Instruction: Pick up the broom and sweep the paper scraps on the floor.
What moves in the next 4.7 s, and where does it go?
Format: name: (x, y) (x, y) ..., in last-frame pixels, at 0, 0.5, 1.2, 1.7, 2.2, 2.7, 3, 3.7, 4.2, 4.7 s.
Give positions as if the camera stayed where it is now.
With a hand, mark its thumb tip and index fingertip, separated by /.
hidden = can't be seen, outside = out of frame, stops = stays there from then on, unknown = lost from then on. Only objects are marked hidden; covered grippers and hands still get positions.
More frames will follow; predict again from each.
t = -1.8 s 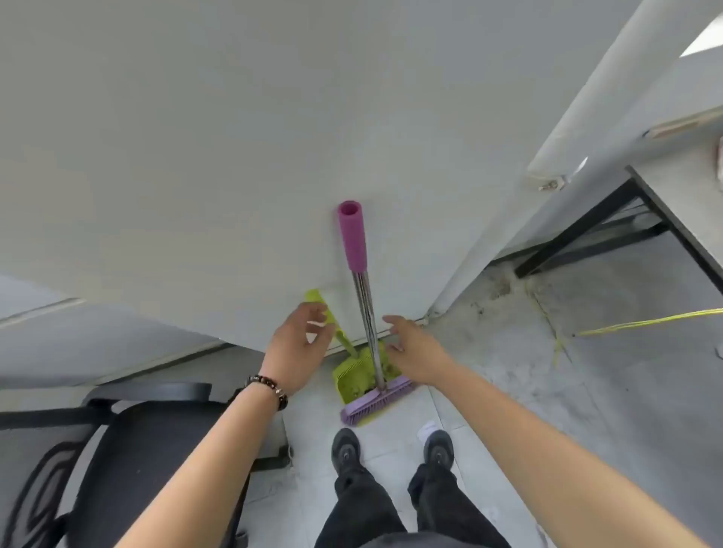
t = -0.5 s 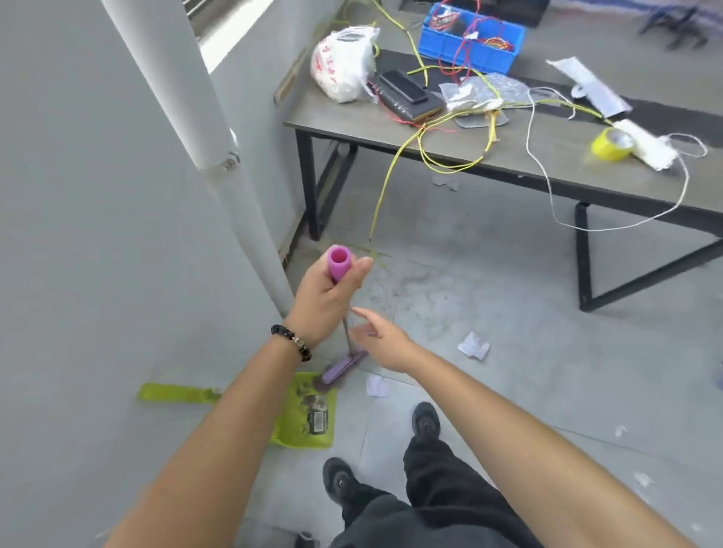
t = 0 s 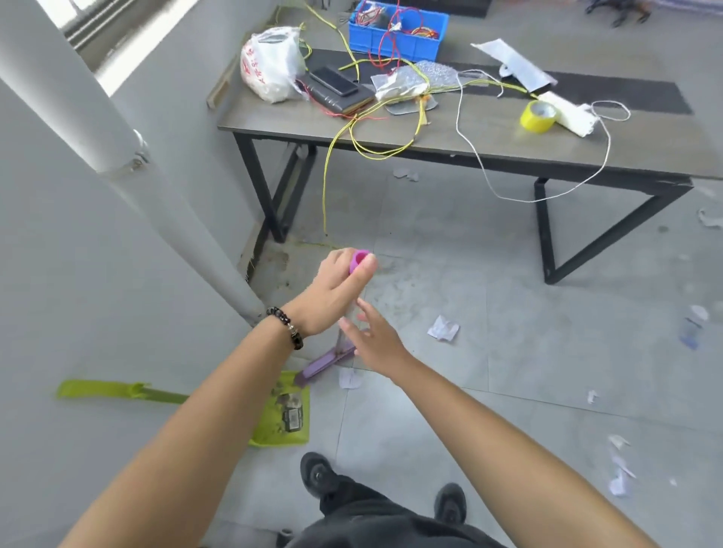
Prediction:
purple broom with metal handle: (350, 316) (467, 395) (546, 406) (547, 394) (613, 426) outside (714, 392) outside outside outside
large crumpled white paper scrap: (443, 329) (443, 329) (443, 329) (443, 329) (443, 329) (443, 329) (443, 329) (662, 308) (712, 342) outside
left hand: (370, 259)/(368, 286) (463, 333)/(441, 323) (546, 410)/(543, 399) (549, 397)/(539, 395) (642, 437)/(614, 419) outside (719, 395)/(706, 391) outside/(721, 361) outside outside
right hand: (340, 318)/(353, 295) (491, 405)/(486, 405) (688, 386)/(657, 407) (691, 407)/(683, 412) outside outside outside outside outside outside

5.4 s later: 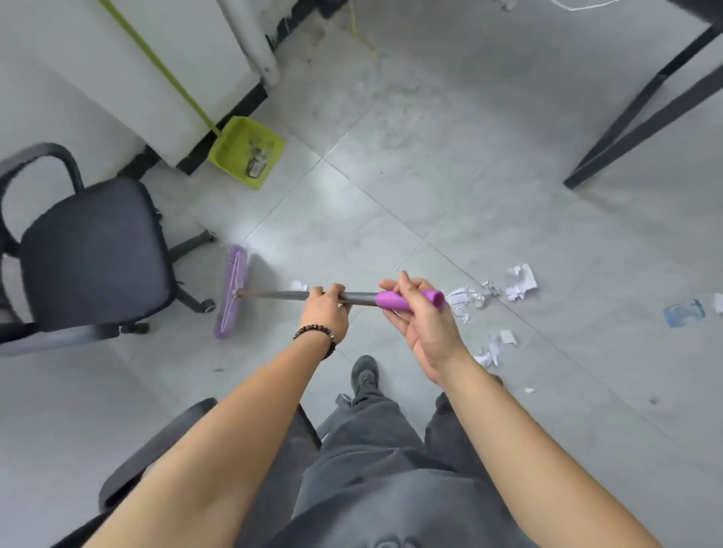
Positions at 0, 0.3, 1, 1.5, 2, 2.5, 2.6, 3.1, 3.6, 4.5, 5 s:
purple broom with metal handle: (337, 297) (305, 313) (654, 392) outside outside outside outside outside outside outside outside
large crumpled white paper scrap: (521, 281) (521, 281) (521, 281) outside (622, 287) (622, 287) (622, 287) (622, 287) (622, 287) outside hidden
blue printed wrapper: (683, 313) (683, 313) (683, 313) (683, 313) (683, 313) (683, 313) (683, 313) (683, 313) (705, 312) outside hidden
left hand: (347, 303)/(342, 292) (320, 317)/(317, 306) (644, 399)/(620, 362) outside outside outside outside outside outside outside outside
right hand: (399, 277)/(393, 291) (347, 289)/(346, 299) outside outside outside outside outside outside outside outside outside

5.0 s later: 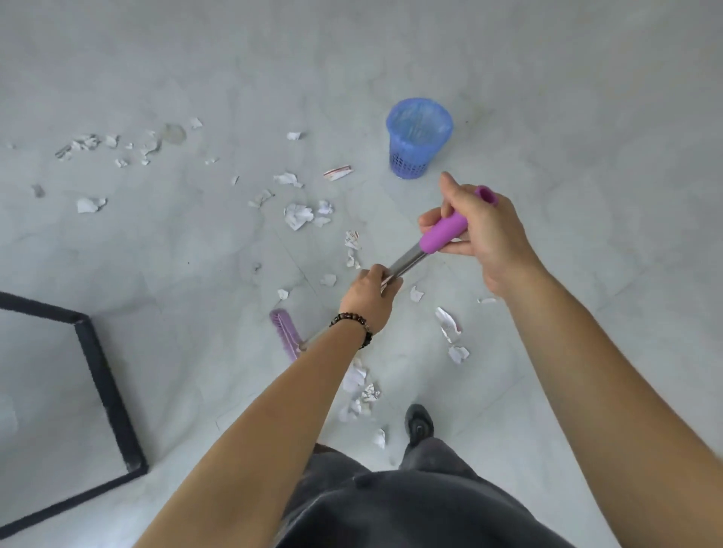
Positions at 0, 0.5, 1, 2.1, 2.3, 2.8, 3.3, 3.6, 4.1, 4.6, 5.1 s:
purple broom with metal handle: (386, 278) (371, 321) (449, 547) (374, 273) (445, 284) (524, 323) (435, 254) (422, 239) (527, 232) (426, 182) (340, 84)
long curled white paper scrap: (447, 323) (447, 323) (447, 323) (447, 323) (459, 321) (530, 307) hidden hidden hidden hidden hidden
left hand: (397, 277)/(385, 280) (390, 326)/(372, 334) (462, 501)/(453, 514) (403, 265)/(365, 254) (464, 273)/(438, 258) (522, 278)/(514, 279) (483, 203)/(468, 192) (458, 194)/(446, 180) (547, 176)/(514, 213) (422, 133)/(428, 139) (337, 12)/(329, 19)
right hand: (438, 179)/(446, 215) (386, 417)/(375, 413) (450, 514)/(446, 521) (375, 283)/(376, 280) (442, 282)/(433, 281) (498, 325)/(492, 318) (412, 262)/(419, 262) (408, 246)/(405, 243) (505, 246)/(505, 244) (400, 201)/(395, 203) (337, 120)/(334, 116)

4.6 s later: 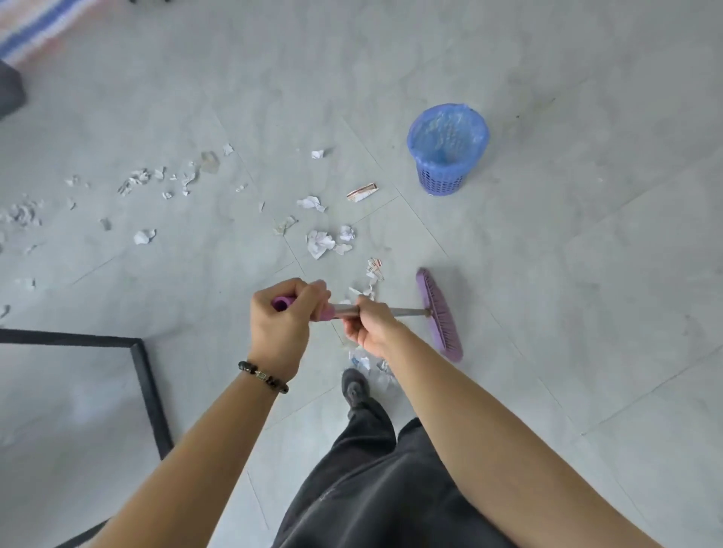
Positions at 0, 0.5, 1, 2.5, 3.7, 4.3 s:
purple broom with metal handle: (361, 311) (239, 214) (219, 101) (298, 139) (197, 137) (186, 214)
left hand: (321, 289)/(310, 319) (184, 171)/(159, 198) (159, 51)/(171, 80) (237, 103)/(270, 96) (154, 127)/(170, 112) (85, 186)/(126, 178)
right hand: (356, 305)/(348, 309) (273, 221)/(264, 222) (249, 129)/(244, 128) (304, 174)/(308, 181) (216, 172)/(226, 170) (217, 249)/(218, 249)

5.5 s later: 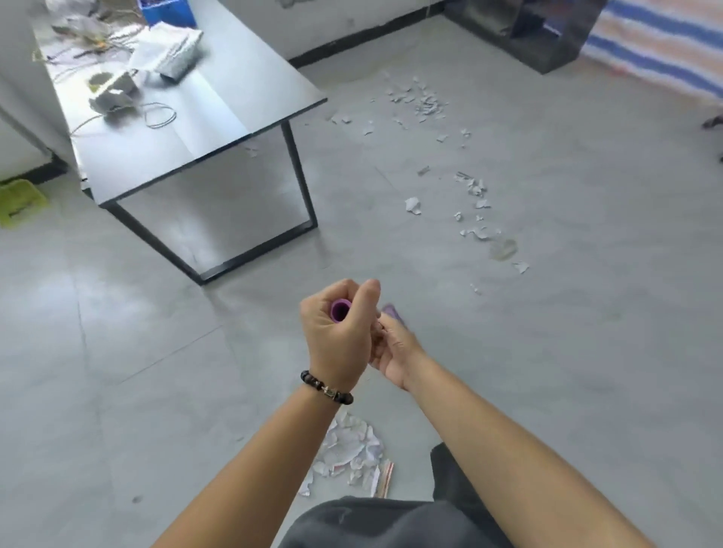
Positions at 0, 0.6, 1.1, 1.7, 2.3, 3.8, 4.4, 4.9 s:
purple broom with metal handle: (371, 322) (599, 205) (616, 122) (625, 90) (654, 108) (551, 198) (524, 168) (483, 167)
left hand: (375, 284)/(370, 324) (637, 151)/(621, 181) (642, 68)/(628, 95) (650, 35)/(662, 51) (686, 56)/(722, 55) (583, 145)/(603, 173) (536, 121)/(560, 135) (504, 115)/(523, 137)
right hand: (371, 320)/(364, 330) (557, 225)/(561, 225) (586, 148)/(586, 148) (588, 129)/(590, 127) (605, 151)/(613, 149) (505, 231)/(511, 230) (493, 209)/(498, 207) (450, 207)/(456, 204)

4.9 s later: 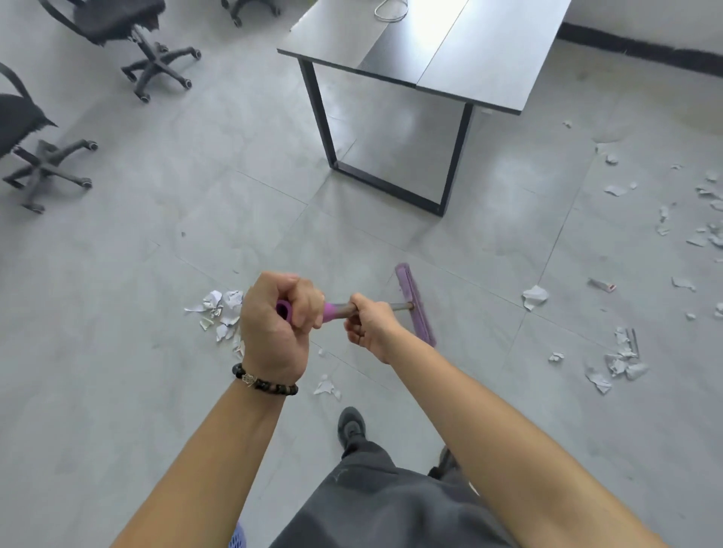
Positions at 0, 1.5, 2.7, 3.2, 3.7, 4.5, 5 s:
purple broom with metal handle: (352, 310) (672, 317) outside outside outside outside outside
left hand: (296, 278)/(286, 321) outside outside outside outside outside outside
right hand: (351, 308)/(353, 311) (614, 306)/(621, 310) outside outside outside outside outside

